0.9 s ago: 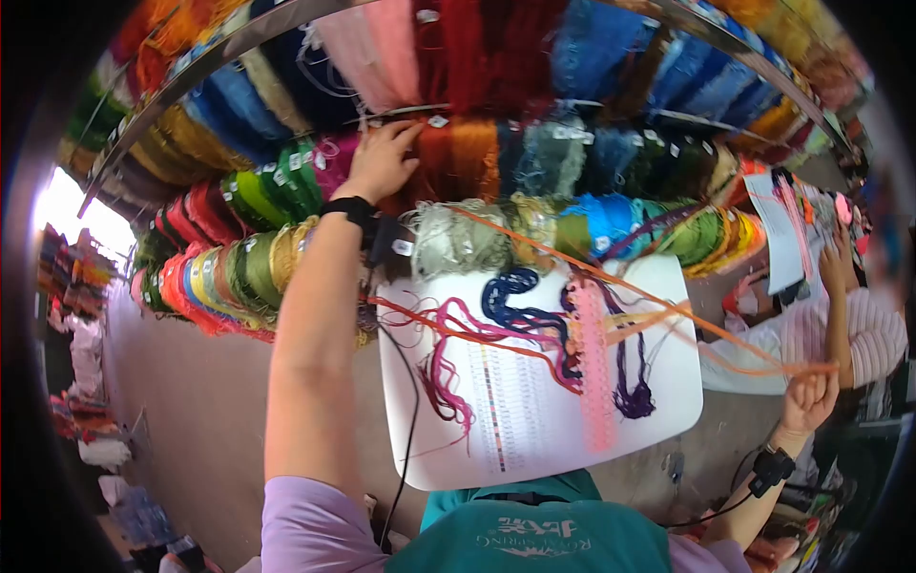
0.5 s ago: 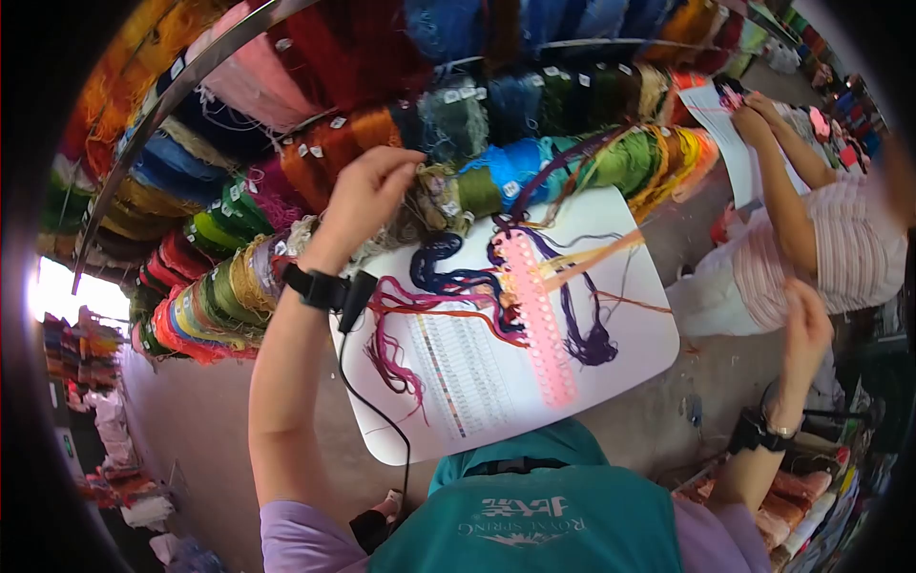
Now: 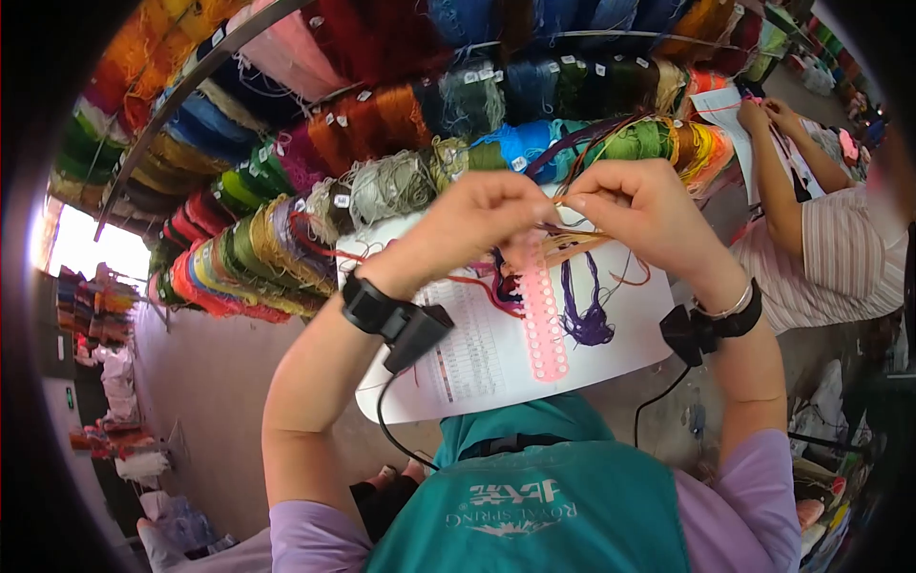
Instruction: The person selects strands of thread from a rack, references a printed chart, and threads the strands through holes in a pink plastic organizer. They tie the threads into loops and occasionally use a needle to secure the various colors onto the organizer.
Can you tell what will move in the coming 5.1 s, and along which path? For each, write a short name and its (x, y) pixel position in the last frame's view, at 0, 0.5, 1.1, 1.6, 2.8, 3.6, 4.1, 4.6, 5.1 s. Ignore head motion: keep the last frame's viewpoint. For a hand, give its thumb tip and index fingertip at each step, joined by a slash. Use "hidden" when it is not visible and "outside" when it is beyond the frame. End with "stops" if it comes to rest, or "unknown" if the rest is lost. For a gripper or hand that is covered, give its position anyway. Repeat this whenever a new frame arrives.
orange thread strand: (558, 205) (552, 101) (712, 138) (759, 247) (627, 303) (626, 302) (627, 301) (624, 307) (620, 307)
pink plastic thread organizer: (540, 305) (540, 305) (540, 305) (540, 305) (538, 291) stops
left hand: (544, 206)/(548, 216) (476, 190)/(489, 208) (537, 220)/(542, 237) (516, 226)/(523, 229) (526, 331)/(528, 319) (538, 335)/(534, 327) (532, 322)/(537, 321) (508, 321)/(514, 328) (537, 324)/(539, 332)
right hand: (582, 203)/(581, 208) outside/(716, 4) unknown

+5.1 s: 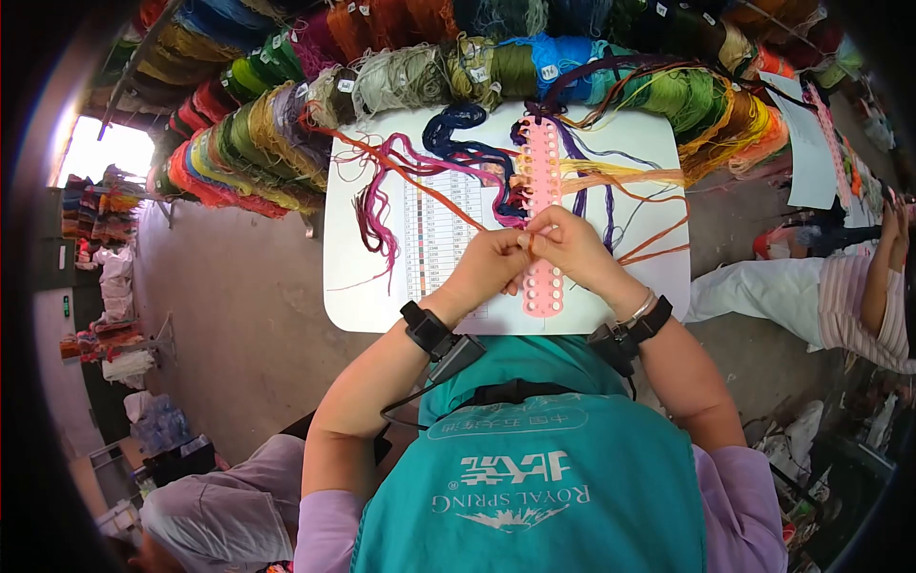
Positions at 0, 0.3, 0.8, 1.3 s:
orange thread strand: (633, 255) (631, 254) (407, 215) (414, 198)
left hand: (534, 249)/(534, 259) (528, 241)/(534, 244) (298, 189)/(293, 198) (376, 223)/(384, 211)
right hand: (526, 239)/(533, 231) (527, 238)/(536, 232) (521, 261)/(536, 225) (518, 257)/(534, 228)

